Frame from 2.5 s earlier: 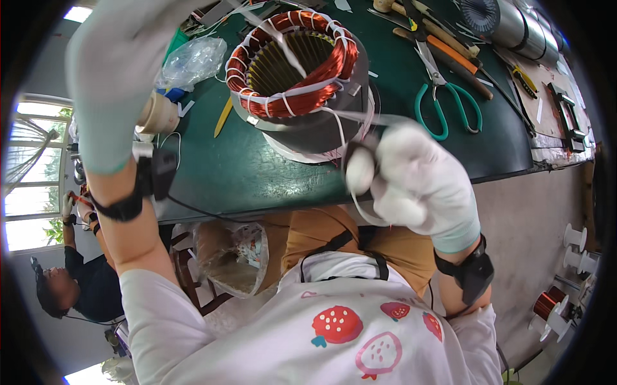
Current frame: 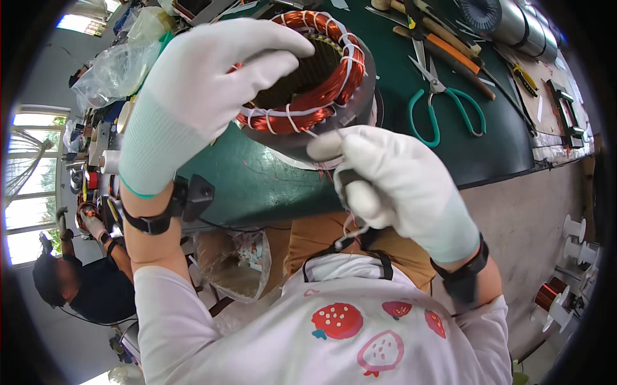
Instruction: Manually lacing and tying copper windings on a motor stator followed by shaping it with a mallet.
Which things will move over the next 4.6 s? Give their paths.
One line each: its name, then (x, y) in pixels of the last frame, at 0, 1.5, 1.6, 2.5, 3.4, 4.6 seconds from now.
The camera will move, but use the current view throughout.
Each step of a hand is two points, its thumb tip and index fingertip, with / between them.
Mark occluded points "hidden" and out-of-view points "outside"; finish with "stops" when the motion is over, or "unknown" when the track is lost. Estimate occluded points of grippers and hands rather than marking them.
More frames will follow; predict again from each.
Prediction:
motor stator with copper windings: (304, 85) (289, 73) (289, 73) (309, 67) (297, 85) (290, 80)
white lacing cord: (323, 144) (352, 124) (363, 134) hidden (329, 139) (354, 133)
metal lacing needle: hidden (402, 141) (415, 146) hidden (341, 157) hidden
left hand: (292, 58)/(300, 49) (307, 198)/(340, 171) (302, 169)/(328, 135) (307, 138)/(304, 111) (295, 109)/(303, 83) (335, 222)/(369, 208)
right hand: (349, 148)/(323, 154) (407, 167)/(387, 190) (408, 166)/(385, 187) (324, 191)/(321, 194) (368, 175)/(334, 171) (427, 117)/(387, 129)

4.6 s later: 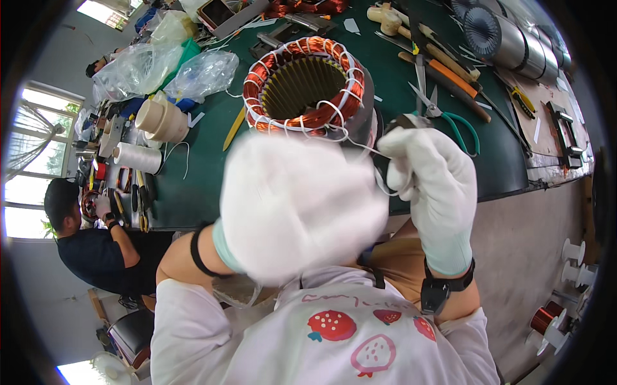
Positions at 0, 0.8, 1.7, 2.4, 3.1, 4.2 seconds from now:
motor stator with copper windings: (307, 96) (302, 82) (305, 103) (311, 98) (312, 98) (307, 94)
white lacing cord: (355, 144) (347, 123) (357, 169) (322, 145) (413, 166) (322, 154)
left hand: (333, 219)/(363, 207) (329, 132)/(324, 107) (303, 131)/(297, 113) (247, 62)/(274, 45) (319, 109)/(337, 102) (315, 144)/(333, 127)
right hand: (417, 134)/(384, 143) (402, 160)/(361, 178) (456, 186)/(438, 161) (363, 170)/(335, 158) (541, 216)/(535, 196) (375, 159)/(352, 184)

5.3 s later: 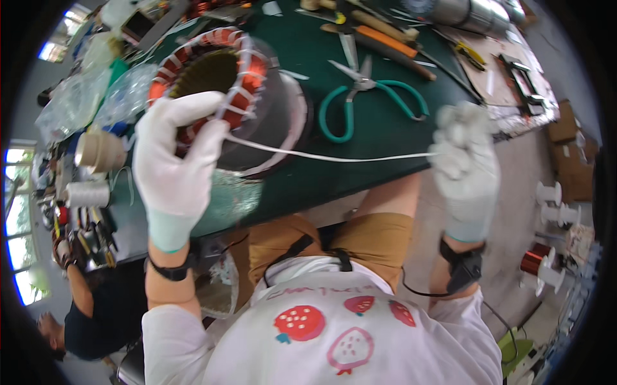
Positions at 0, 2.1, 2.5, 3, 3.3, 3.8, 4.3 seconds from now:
white lacing cord: (328, 158) (275, 124) (260, 128) (240, 102) (239, 107) (263, 130) (348, 101)
left hand: (216, 124)/(215, 102) (226, 125)/(222, 93) (222, 128)/(228, 111) (203, 132)/(226, 112) stops
right hand: (486, 119)/(464, 108) (318, 62)/(290, 52) (274, 41)/(250, 37) (269, 133)/(246, 130) (233, 204)/(213, 161) (285, 138)/(281, 105) (507, 102)/(500, 74)

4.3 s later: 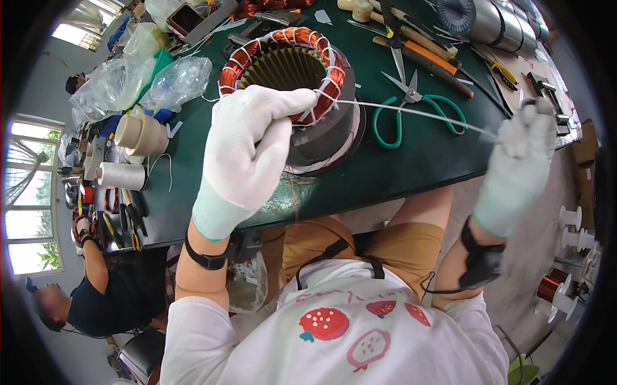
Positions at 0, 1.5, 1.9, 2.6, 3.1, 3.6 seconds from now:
white lacing cord: (405, 110) (353, 160) (348, 151) (328, 156) (322, 138) (321, 134)
green-handled scissors: (414, 101) (414, 101) (414, 101) (488, 117) (410, 158) (393, 143)
left hand: (275, 121)/(302, 102) (359, 220)/(365, 206) (337, 201)/(350, 194) (271, 165)/(276, 152) (321, 159)/(318, 162) (321, 149)/(313, 150)
right hand: (534, 118)/(528, 93) (420, 194)/(402, 163) (409, 119)/(440, 83) (493, 122)/(466, 109) (442, 190)/(402, 155) (413, 191)/(401, 150)

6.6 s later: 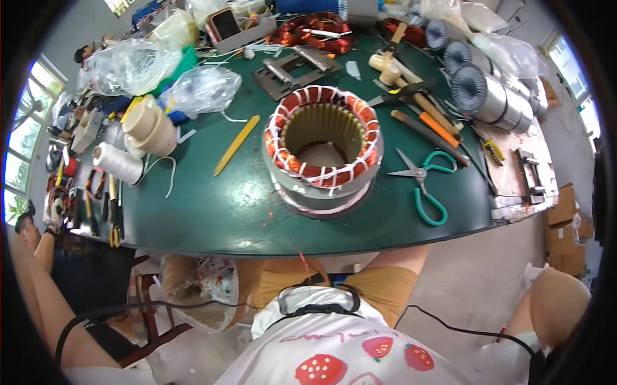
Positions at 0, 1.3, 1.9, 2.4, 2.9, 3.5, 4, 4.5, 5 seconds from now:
motor stator with copper windings: (323, 146) (323, 146) (323, 146) (323, 146) (323, 146) (323, 146) (318, 141) (330, 133) (341, 129)
yellow lighter with orange button: hidden hidden hidden hidden (312, 57) (443, 125) (347, 220) (361, 210) (353, 222)
left hand: (81, 231)/(98, 182) (155, 159)/(161, 139) (303, 49)/(308, 48) (324, 56)/(322, 56) (306, 52)/(303, 46) (438, 84)/(440, 77) (318, 198)/(328, 163) (342, 193)/(346, 160) (344, 202)/(345, 156)

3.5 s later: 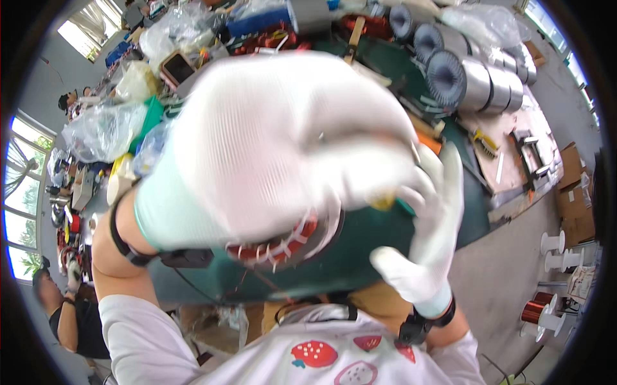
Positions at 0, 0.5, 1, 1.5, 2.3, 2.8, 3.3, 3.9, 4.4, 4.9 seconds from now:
motor stator with copper windings: (280, 236) (269, 211) (270, 214) (276, 211) (278, 207) (279, 207) (289, 212) (277, 205) stops
yellow lighter with orange button: (386, 199) (315, 279) (324, 271) (318, 282) (325, 289) (334, 298) (336, 295) (317, 288) stops
left hand: (374, 142)/(383, 120) (281, 264)/(278, 237) (281, 281)/(292, 236) (274, 300)/(290, 232) (282, 251)/(287, 235) (285, 251)/(307, 240) (274, 238)/(286, 238) (260, 258)/(275, 226) (249, 256)/(271, 224) (256, 255)/(279, 223)
right hand: (377, 247)/(405, 175) (314, 303)/(288, 277) (313, 265)/(304, 281) (320, 255)/(316, 294) (328, 251)/(312, 297) (338, 264)/(322, 312) (343, 255)/(324, 305) (322, 252)/(311, 290) stops

